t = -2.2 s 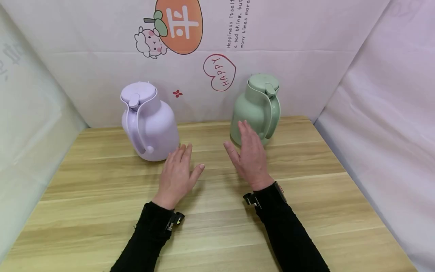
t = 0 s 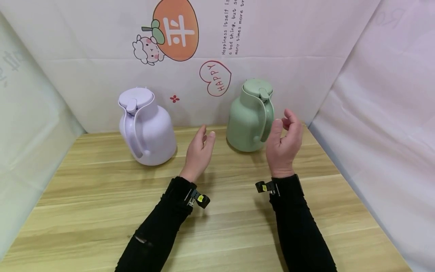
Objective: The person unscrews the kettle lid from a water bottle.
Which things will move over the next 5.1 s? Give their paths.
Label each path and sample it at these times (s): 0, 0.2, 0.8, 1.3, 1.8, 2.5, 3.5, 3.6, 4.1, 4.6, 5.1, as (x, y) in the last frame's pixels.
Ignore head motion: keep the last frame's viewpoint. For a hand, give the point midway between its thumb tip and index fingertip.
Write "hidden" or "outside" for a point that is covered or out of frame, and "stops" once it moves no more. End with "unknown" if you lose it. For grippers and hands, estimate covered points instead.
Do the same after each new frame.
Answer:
left hand: (213, 128) (216, 126) (221, 120) (226, 115) (232, 110) (235, 109) stops
right hand: (286, 116) (291, 112) (299, 106) (300, 106) (296, 107) (292, 108) (283, 109) (282, 109) (277, 111) (272, 115) (268, 118)

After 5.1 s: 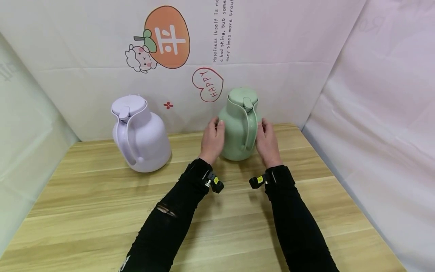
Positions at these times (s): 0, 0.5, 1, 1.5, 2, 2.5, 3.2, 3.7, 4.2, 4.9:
green kettle: (239, 128) (237, 130) (236, 131) (235, 133) (234, 133) (233, 134) (232, 135) (231, 136) stops
green kettle lid: (243, 96) (241, 97) (239, 99) (239, 100) (237, 100) (236, 101) (234, 102) (234, 103) (232, 104) (231, 105)
right hand: (260, 122) (261, 121) (261, 122) (260, 123) (259, 124) (258, 126) (257, 127) (256, 127) (252, 128) (249, 131)

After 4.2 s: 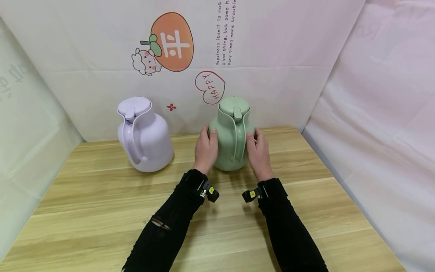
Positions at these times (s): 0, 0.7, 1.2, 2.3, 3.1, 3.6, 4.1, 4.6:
green kettle: (232, 138) (230, 139) (229, 140) (228, 142) (226, 144) (225, 145) stops
green kettle lid: (234, 106) (233, 107) (231, 108) (230, 110) (228, 112) (227, 113) stops
right hand: (253, 129) (250, 132) (249, 132) (248, 132) (246, 135) (245, 137) stops

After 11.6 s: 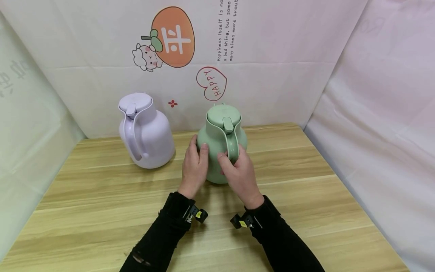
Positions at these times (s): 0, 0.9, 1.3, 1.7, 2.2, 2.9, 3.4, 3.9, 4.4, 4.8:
left hand: (205, 137) (199, 124) (206, 105) (222, 103) (238, 112) (237, 123) (238, 122) stops

